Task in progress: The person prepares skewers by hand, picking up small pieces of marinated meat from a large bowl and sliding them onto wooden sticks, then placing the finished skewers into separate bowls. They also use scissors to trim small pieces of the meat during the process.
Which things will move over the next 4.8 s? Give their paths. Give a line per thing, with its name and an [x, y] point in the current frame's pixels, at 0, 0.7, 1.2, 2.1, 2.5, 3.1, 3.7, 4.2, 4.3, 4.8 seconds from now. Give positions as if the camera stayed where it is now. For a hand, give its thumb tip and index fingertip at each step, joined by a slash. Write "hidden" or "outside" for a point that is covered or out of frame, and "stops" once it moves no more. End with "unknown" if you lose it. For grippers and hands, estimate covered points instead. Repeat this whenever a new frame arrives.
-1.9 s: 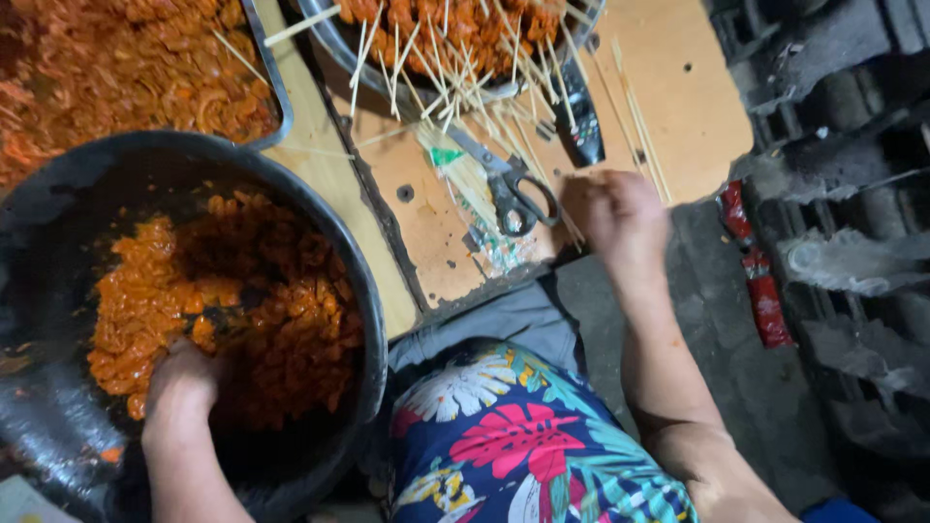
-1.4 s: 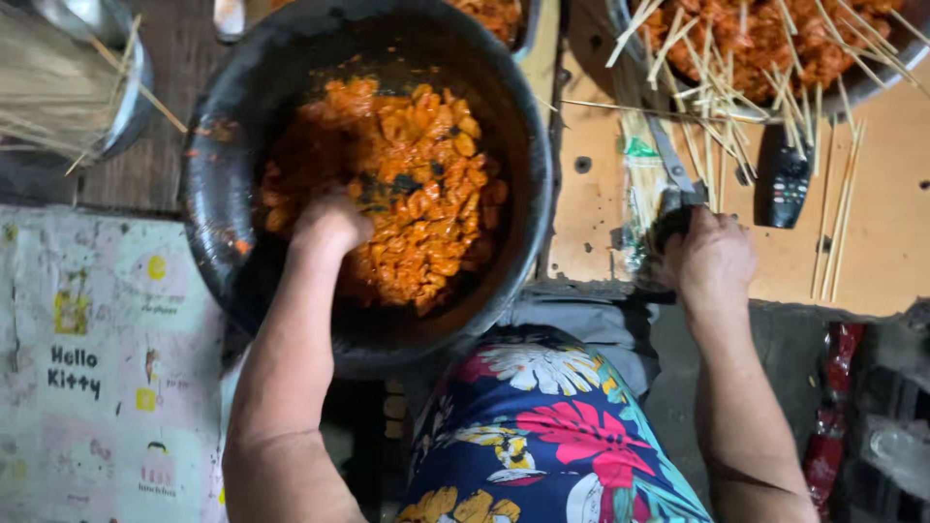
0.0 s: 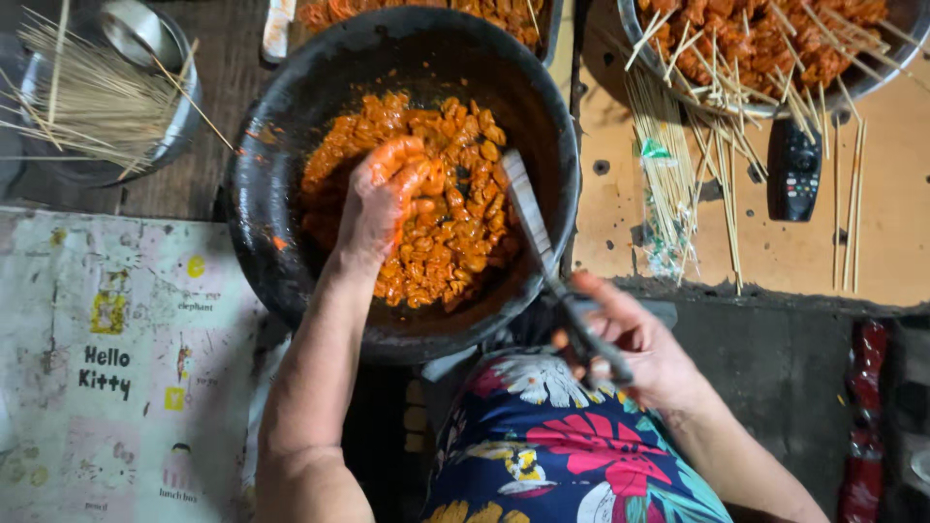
scissors with dark handles: [557, 283] [503, 301] [504, 303] [573, 286] [579, 275] [568, 261] [565, 269] [547, 267] [537, 279] [503, 293]
orange marinated meat piece: [427, 174] [438, 174] [455, 212] hidden hidden hidden hidden hidden hidden hidden
orange marinated meat piece: hidden hidden hidden hidden hidden hidden hidden [408, 188] [413, 187] [439, 174]
left hand: [420, 163]/[421, 148] [422, 181]/[421, 160] [436, 223]/[437, 210] [417, 171]/[426, 153] [421, 193]/[426, 189] [460, 227]/[464, 223] [364, 212]/[372, 210] [406, 187]/[415, 177] [405, 177]/[410, 166] [429, 179]/[427, 175]
right hand: [596, 374]/[577, 278] [529, 363]/[507, 307] [532, 362]/[515, 304] [584, 344]/[576, 293] [591, 336]/[587, 286] [561, 314]/[567, 268] [566, 322]/[568, 279] [559, 334]/[556, 289] [550, 345]/[545, 294] [520, 360]/[508, 305]

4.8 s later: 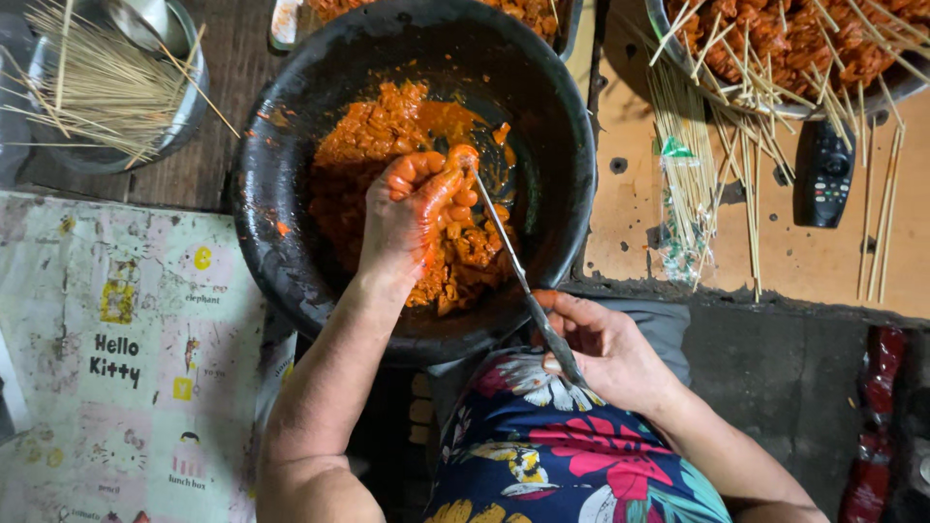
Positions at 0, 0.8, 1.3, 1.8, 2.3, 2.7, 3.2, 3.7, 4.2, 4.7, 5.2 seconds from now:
scissors with dark handles: [526, 288] [515, 295] [526, 261] [573, 262] [564, 272] [535, 285] [529, 284] [568, 266] [573, 274] [563, 277] [541, 285]
orange marinated meat piece: [462, 163] [459, 184] [498, 163] hidden hidden hidden hidden hidden hidden hidden hidden
orange marinated meat piece: hidden hidden hidden hidden [477, 174] [493, 174] [490, 193] [475, 175] hidden hidden hidden
left hand: [452, 167]/[450, 163] [444, 183]/[448, 180] [469, 174]/[477, 165] [473, 219]/[485, 214] [466, 177]/[476, 163] [477, 172]/[486, 169] [476, 197]/[480, 204] [472, 202]/[483, 178] [450, 237]/[459, 229] [386, 221]/[391, 209] [398, 204]/[397, 193]
right hand: [544, 358]/[531, 300] [536, 362]/[522, 305] [538, 329]/[534, 274] [580, 327]/[577, 276] [572, 348]/[569, 296] [547, 367]/[542, 296] [541, 357]/[536, 290] [567, 331]/[568, 274] [579, 331]/[579, 285] [574, 341]/[571, 290] [558, 359]/[551, 302]

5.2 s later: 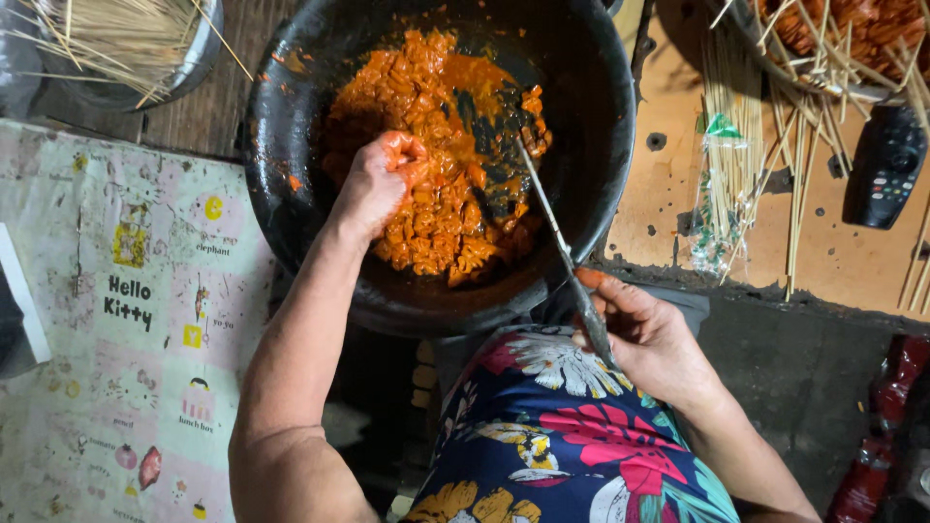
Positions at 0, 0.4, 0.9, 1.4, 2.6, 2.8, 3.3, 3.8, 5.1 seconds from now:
scissors with dark handles: [568, 261] [596, 242] [593, 245] [591, 247] [574, 263] [575, 264] [581, 243] [603, 243] [569, 262]
orange marinated meat piece: hidden hidden hidden [482, 123] [535, 155] [539, 166] [544, 113] hidden hidden
left hand: [422, 165]/[422, 153] [451, 140]/[457, 117] [468, 222]/[479, 215] [473, 130]/[470, 118] [515, 178]/[527, 160] [518, 188]/[533, 164] [507, 158]/[525, 120] [459, 178]/[482, 158] [511, 111]/[513, 96]
right hand: [579, 339]/[578, 279] [601, 320]/[604, 261] [603, 326]/[604, 266] [598, 326]/[598, 263] [587, 344]/[575, 276] [589, 344]/[575, 277] [592, 323]/[590, 259] [606, 322]/[609, 258] [583, 347]/[578, 274]

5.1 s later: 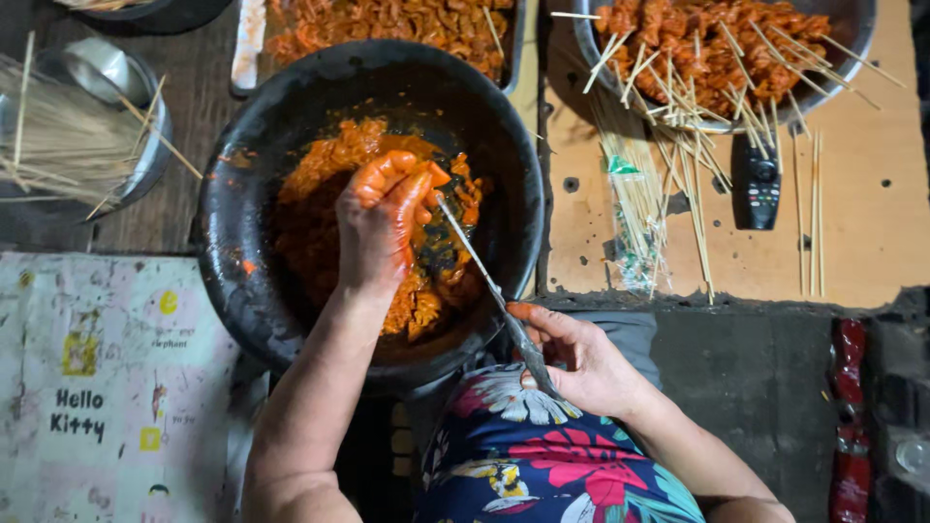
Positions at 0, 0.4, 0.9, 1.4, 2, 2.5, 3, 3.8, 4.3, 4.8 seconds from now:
scissors with dark handles: [500, 299] [485, 281] [516, 264] [517, 271] [471, 299] [464, 295] [468, 295] [508, 273] stops
orange marinated meat piece: hidden hidden hidden hidden [389, 191] [397, 198] [417, 225] hidden hidden hidden
left hand: [420, 177]/[421, 164] [419, 192]/[424, 182] [381, 195]/[381, 175] [395, 225]/[403, 222] [379, 189]/[381, 177] [381, 196]/[386, 188] [405, 223]/[412, 215] [348, 228]/[357, 214] [385, 273]/[394, 267] [366, 241]/[370, 225]
right hand: [524, 377]/[511, 309] [503, 360]/[495, 292] [528, 329]/[527, 277] [529, 342]/[526, 286] [497, 372]/[482, 310] [491, 370]/[477, 307] [490, 366]/[478, 306] [512, 332]/[511, 282] [519, 332]/[519, 276] [523, 334]/[517, 283]

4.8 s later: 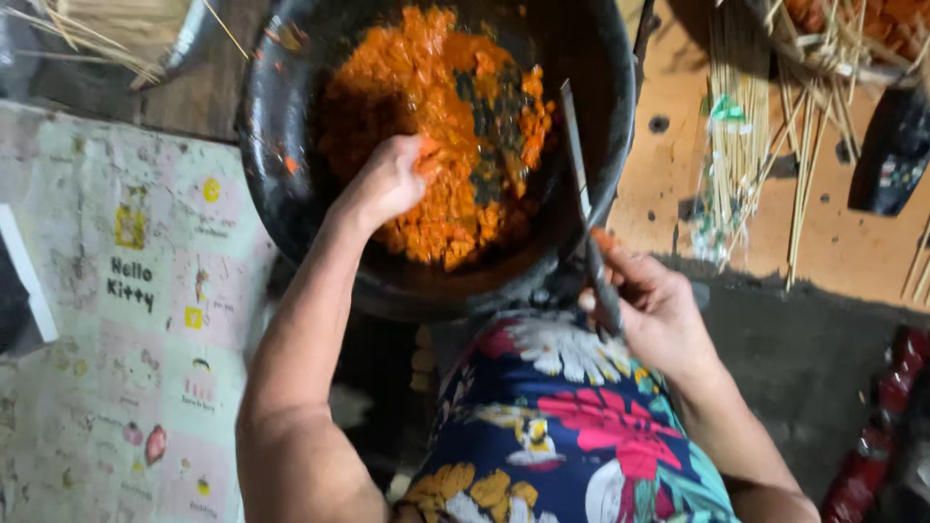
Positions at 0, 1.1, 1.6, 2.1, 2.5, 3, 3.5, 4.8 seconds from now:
scissors with dark handles: [589, 225] [531, 258] [534, 259] [543, 247] [584, 231] [576, 237] [548, 258] [540, 262]
orange marinated meat piece: hidden [485, 161] [505, 165] [498, 165] hidden hidden hidden hidden
orange marinated meat piece: hidden hidden hidden hidden hidden hidden [448, 170] [449, 136]
left hand: [428, 176]/[434, 159] [473, 165]/[473, 153] [495, 166]/[495, 156] [500, 166]/[501, 157] [468, 176]/[482, 146] [451, 222]/[456, 215] [428, 177]/[449, 155] [440, 146]/[442, 139]
right hand: [589, 300]/[591, 244] [547, 342]/[539, 272] [540, 357]/[542, 265] [550, 332]/[552, 262] [578, 315]/[593, 242] [576, 316]/[587, 251] [558, 337]/[558, 267] [552, 337]/[547, 269]

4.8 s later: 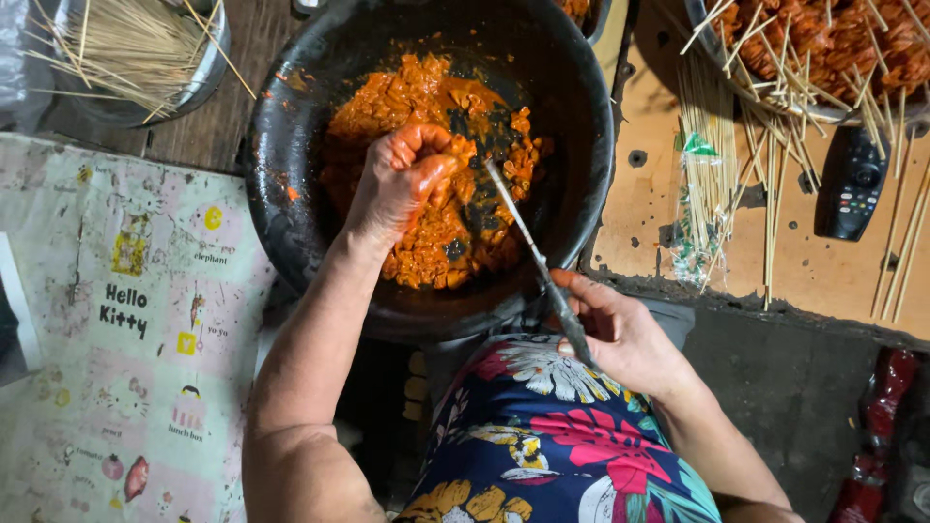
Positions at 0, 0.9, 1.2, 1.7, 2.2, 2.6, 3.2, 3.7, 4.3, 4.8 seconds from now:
scissors with dark handles: [543, 270] [538, 263] [567, 248] [558, 258] [529, 274] [527, 281] [539, 280] [583, 251] stops
orange marinated meat piece: [459, 151] [488, 187] hidden hidden hidden hidden hidden hidden hidden hidden
orange marinated meat piece: hidden hidden hidden hidden [454, 175] [462, 173] [495, 211] hidden hidden hidden
left hand: [451, 160]/[452, 154] [489, 185]/[491, 171] [443, 182]/[450, 172] [431, 216]/[438, 202] [443, 174]/[452, 172] [462, 174]/[466, 184] [496, 215]/[495, 210] [464, 202]/[471, 187] [460, 212]/[470, 203] [484, 219]/[492, 205]
right hand: [556, 341]/[550, 278] [544, 332]/[547, 273] [566, 315]/[570, 260] [561, 330]/[564, 271] [546, 351]/[539, 287] [545, 356]/[540, 290] [550, 347]/[546, 289] [581, 322]/[586, 268] [580, 315]/[587, 266] [578, 324]/[582, 272]

